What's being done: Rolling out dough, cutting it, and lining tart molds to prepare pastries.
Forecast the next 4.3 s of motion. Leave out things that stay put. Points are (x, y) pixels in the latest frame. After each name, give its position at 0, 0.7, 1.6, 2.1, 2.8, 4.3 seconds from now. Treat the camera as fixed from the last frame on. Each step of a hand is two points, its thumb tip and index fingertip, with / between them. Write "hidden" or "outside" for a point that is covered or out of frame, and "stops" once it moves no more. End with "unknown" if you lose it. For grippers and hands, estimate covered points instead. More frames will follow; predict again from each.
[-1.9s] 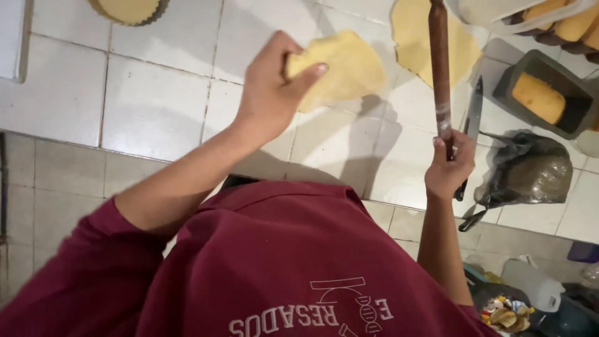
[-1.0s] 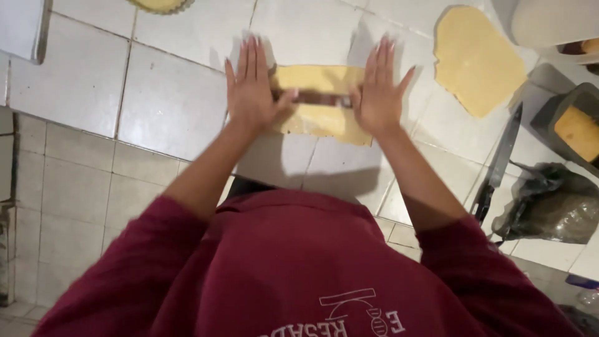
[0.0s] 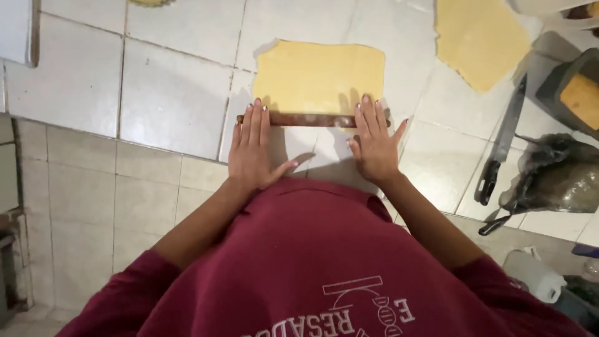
long yellow dough sheet: (320, 81) (320, 81) (320, 81) (308, 100) (357, 126) (359, 10)
wooden rolling pin: (314, 120) (318, 67) (326, 49) (330, 118) (480, 145) hidden
left hand: (299, 155)/(261, 103) (287, 37)/outside (290, 30)/outside (272, 61)/(265, 48) (331, 75)/(321, 68) unknown
right hand: (349, 137)/(359, 100) (358, 36)/outside (372, 20)/(387, 1) (375, 131)/(381, 119) (442, 189)/(450, 187) (406, 16)/outside

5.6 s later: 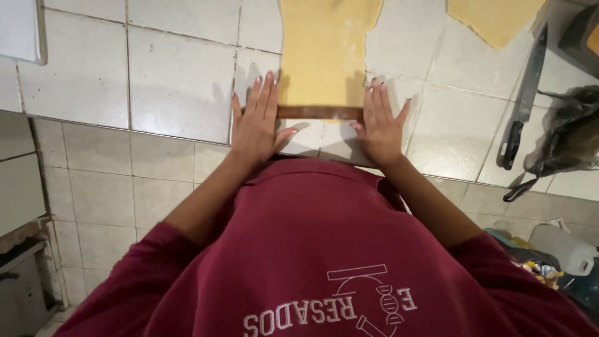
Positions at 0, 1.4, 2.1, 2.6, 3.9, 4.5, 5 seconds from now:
wooden rolling pin: (316, 112) (320, 88) (325, 76) (329, 36) outside outside outside
left hand: (292, 124)/(272, 81) (306, 95)/(272, 36) (308, 92)/(279, 33) (311, 58)/outside outside outside outside
right hand: (353, 120)/(362, 91) (353, 88)/(373, 51) (351, 86)/(372, 37) (348, 62)/(379, 11) outside outside outside

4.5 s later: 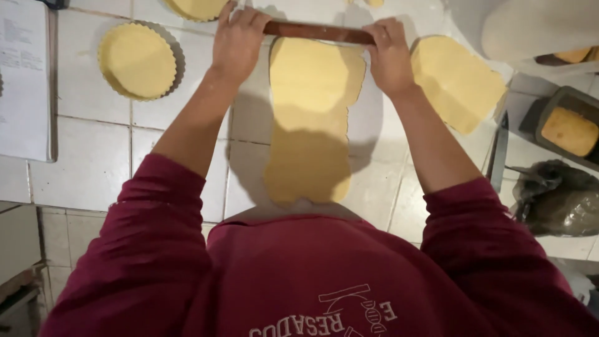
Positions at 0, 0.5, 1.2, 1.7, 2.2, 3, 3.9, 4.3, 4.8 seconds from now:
long yellow dough sheet: (311, 120) (311, 120) (311, 120) (311, 120) (305, 147) (301, 152) (301, 152) (301, 152) (296, 166)
wooden rolling pin: (318, 33) (318, 42) (312, 112) (317, 134) (299, 137) (299, 144) (301, 173) stops
left hand: (258, 36)/(267, 14) (285, 22)/outside (288, 103)/(263, 58) unknown
right hand: (373, 50)/(368, 28) (361, 30)/(367, 9) (344, 100)/(359, 66) (351, 113)/(355, 97) (334, 173)/(346, 165) (355, 169)/(357, 157) (324, 187)/(333, 157) (344, 209)/(344, 203) (330, 200)/(335, 203)

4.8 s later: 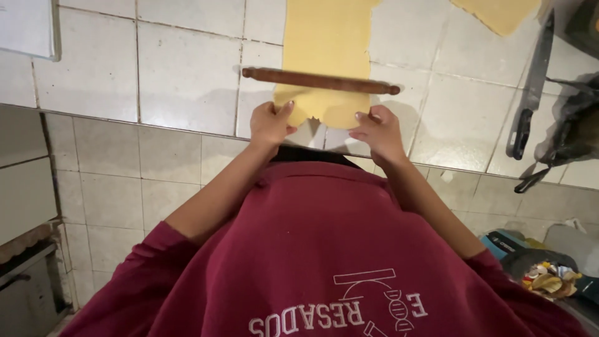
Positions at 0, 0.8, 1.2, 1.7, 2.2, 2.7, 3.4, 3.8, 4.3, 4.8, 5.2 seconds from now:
long yellow dough sheet: (328, 56) (344, 11) stops
wooden rolling pin: (321, 81) (321, 89) (326, 110) (322, 135) (324, 58) (322, 101) (321, 137) (441, 90) (423, 94) (316, 63) (332, 7)
left hand: (292, 102)/(290, 113) (304, 127)/(284, 75) (314, 122)/(296, 63) (285, 155)/(291, 122) (299, 73)/(283, 27) (310, 100)/(290, 41) (289, 141)/(277, 100) (355, 84)/(338, 25) (350, 9)/outside (279, 86)/(257, 42) outside
right hand: (356, 114)/(360, 118) (358, 124)/(367, 87) (361, 114)/(375, 77) (366, 149)/(360, 137) (371, 80)/(378, 61) (366, 97)/(381, 66) (368, 161)/(371, 145) (439, 144)/(450, 136) (434, 142)/(444, 130) (365, 72)/(363, 53) outside

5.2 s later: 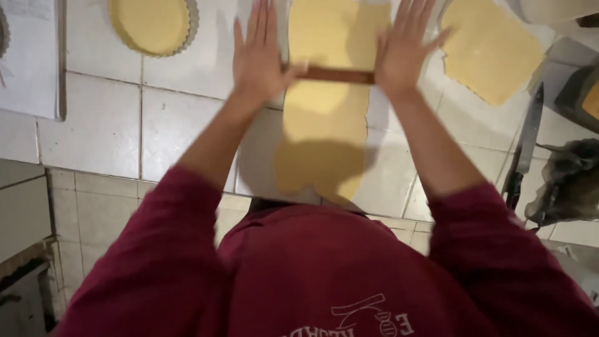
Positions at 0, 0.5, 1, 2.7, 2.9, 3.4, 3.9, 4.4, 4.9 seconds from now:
long yellow dough sheet: (327, 99) (327, 99) (327, 99) (327, 99) (327, 99) (371, 185) (361, 177) (354, 164) (358, 146)
wooden rolling pin: (329, 75) (328, 71) (324, 89) (478, 191) stops
empty fluted metal tart mold: hidden hidden hidden hidden (87, 108) (261, 171) (350, 203) stops
left hand: (305, 64)/(270, 8) (303, 55)/(271, 15) (298, 129)/(276, 85) (6, 117)/(19, 124) (86, 140)/(92, 145) (237, 178)/(238, 186) (318, 215)/(308, 183) (330, 188)/(334, 178) (359, 134)/(361, 123)
right hand: (381, 40)/(405, 8) (371, 53)/(387, 18) (369, 125)/(382, 96) (392, 190)/(407, 181) (402, 187)/(404, 180) (370, 223)/(378, 207) (374, 205)/(376, 204) (368, 194)/(370, 184) (382, 137)/(389, 126)

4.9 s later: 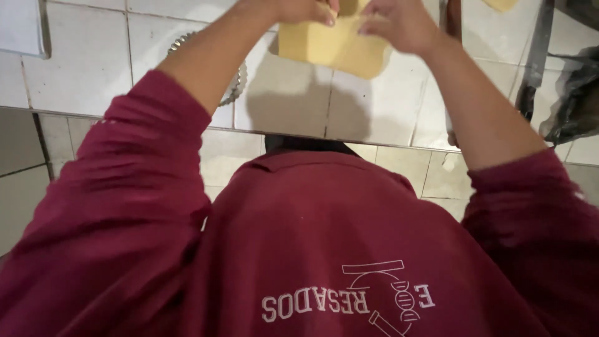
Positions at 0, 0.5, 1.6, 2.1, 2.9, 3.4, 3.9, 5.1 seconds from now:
long yellow dough sheet: (332, 39) outside outside outside outside outside outside outside
right hand: (360, 34)/(367, 23) outside outside outside outside outside outside outside

